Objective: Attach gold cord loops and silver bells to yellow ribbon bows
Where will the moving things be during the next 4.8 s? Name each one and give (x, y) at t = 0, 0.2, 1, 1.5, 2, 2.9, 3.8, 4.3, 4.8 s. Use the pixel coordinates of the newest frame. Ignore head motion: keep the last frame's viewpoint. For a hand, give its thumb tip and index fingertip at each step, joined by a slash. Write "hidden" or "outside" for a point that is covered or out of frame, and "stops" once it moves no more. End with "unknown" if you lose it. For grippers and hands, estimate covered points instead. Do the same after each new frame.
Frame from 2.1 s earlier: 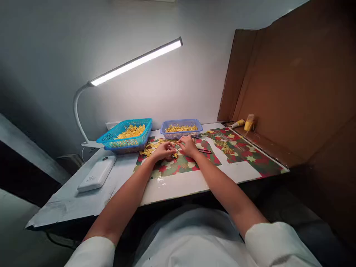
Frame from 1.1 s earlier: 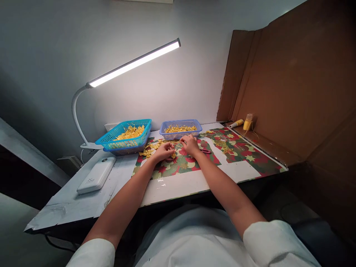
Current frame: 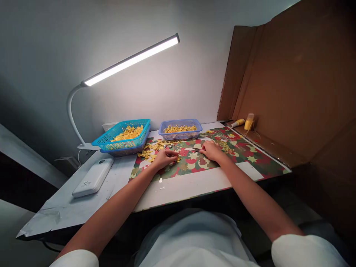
yellow ribbon bow with gold cord: (178, 159) (178, 159) (178, 158) (179, 158) (179, 160) (176, 154) (175, 149) stops
red thread snips: (199, 150) (196, 149) (183, 154) (182, 154) (190, 151) (203, 150) stops
left hand: (178, 158)/(179, 156) (178, 159)/(179, 156) (180, 158)/(179, 152) (179, 159)/(180, 153) (179, 156)/(178, 150) (175, 151)/(172, 161) (173, 150)/(172, 152) stops
right hand: (200, 151)/(203, 152) (197, 149)/(199, 150) (186, 153)/(188, 159) (184, 153)/(186, 157) (190, 149)/(192, 155) (179, 149)/(179, 155) (178, 151)/(178, 150) (178, 150)/(178, 151) (178, 151)/(178, 154)

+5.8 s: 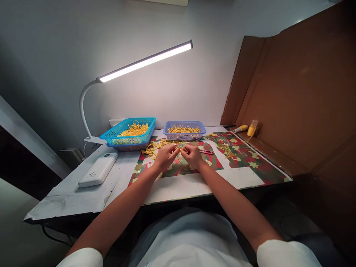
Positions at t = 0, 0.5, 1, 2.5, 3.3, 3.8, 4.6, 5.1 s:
yellow ribbon bow with gold cord: (180, 151) (180, 164) (178, 184) (179, 197) (179, 197) (179, 195) (181, 182) (182, 181)
left hand: (179, 149)/(172, 156) (179, 159)/(179, 169) (176, 177)/(177, 188) (180, 190)/(177, 205) (178, 189)/(177, 203) (178, 188)/(178, 201) (178, 183)/(175, 182) (181, 181)/(176, 183)
right hand: (182, 152)/(188, 155) (184, 163)/(189, 168) (183, 182)/(189, 187) (182, 195)/(193, 198) (186, 198)/(192, 201) (186, 196)/(189, 200) (202, 149)/(203, 152) (201, 151)/(204, 153)

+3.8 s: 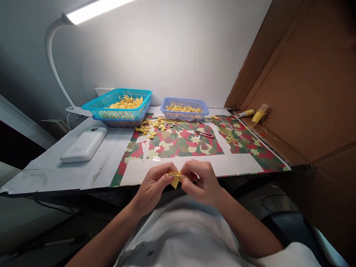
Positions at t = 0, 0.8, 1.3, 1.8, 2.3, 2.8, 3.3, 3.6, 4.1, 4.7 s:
yellow ribbon bow with gold cord: (176, 179) (178, 166) (179, 165) (181, 164) (182, 163) (181, 163) (180, 161) (181, 152) (182, 127) (181, 114)
red thread snips: (205, 134) (205, 134) (200, 133) (192, 168) (192, 166) (191, 163) (191, 158) (207, 147) (190, 118) (186, 105)
left hand: (175, 173)/(174, 186) (175, 167)/(171, 165) (178, 164)/(173, 166) (183, 166)/(174, 169) (185, 167)/(175, 169) (184, 165)/(175, 168) (183, 162)/(173, 163) (183, 152)/(180, 148) (187, 128)/(180, 129) (176, 120)/(174, 123)
right hand: (184, 181)/(186, 186) (202, 132)/(202, 135) (201, 134)/(204, 136) (198, 171)/(199, 172) (195, 168)/(196, 169) (193, 164)/(196, 168) (194, 160)/(195, 163) (199, 152)/(201, 146) (182, 124)/(190, 128) (177, 113)/(181, 111)

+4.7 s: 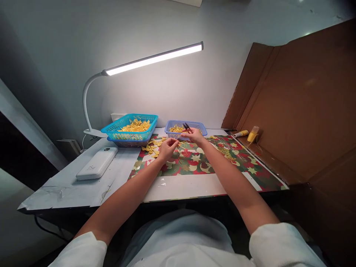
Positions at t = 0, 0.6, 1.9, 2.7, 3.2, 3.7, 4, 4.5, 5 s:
red thread snips: (188, 129) (198, 118) (197, 148) (206, 151) stops
thin gold cord: (180, 157) (180, 157) (180, 157) (180, 155) (186, 153) (182, 149) (183, 149) (184, 147) (185, 150)
left hand: (179, 140)/(177, 143) (171, 142)/(172, 140) (172, 153)/(170, 155) (170, 146)/(168, 149) (184, 155)/(181, 159) (182, 144)/(181, 146) (184, 152)/(182, 155) (181, 143)/(179, 146) (185, 151)/(183, 151)
right hand: (180, 135)/(183, 132) (195, 125)/(196, 125) (196, 149)/(196, 147) (179, 154)/(182, 155) (186, 145)/(185, 148) (180, 149)/(182, 152) (181, 148)/(181, 147) (183, 147)/(184, 148) (183, 148)/(184, 150)

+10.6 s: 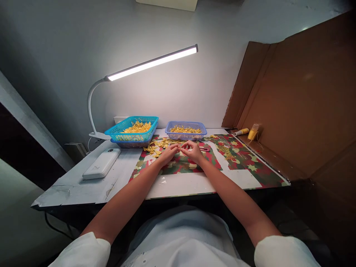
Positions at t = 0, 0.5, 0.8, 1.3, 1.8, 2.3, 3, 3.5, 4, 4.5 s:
right hand: (179, 149)/(182, 149) (179, 149)/(182, 151) (182, 149)/(183, 151) (184, 156)/(185, 156) (183, 151)/(181, 152) (183, 151)/(182, 157) (186, 149)/(185, 154) (183, 148)/(183, 151) (184, 149)/(182, 148) (185, 146)/(184, 149)

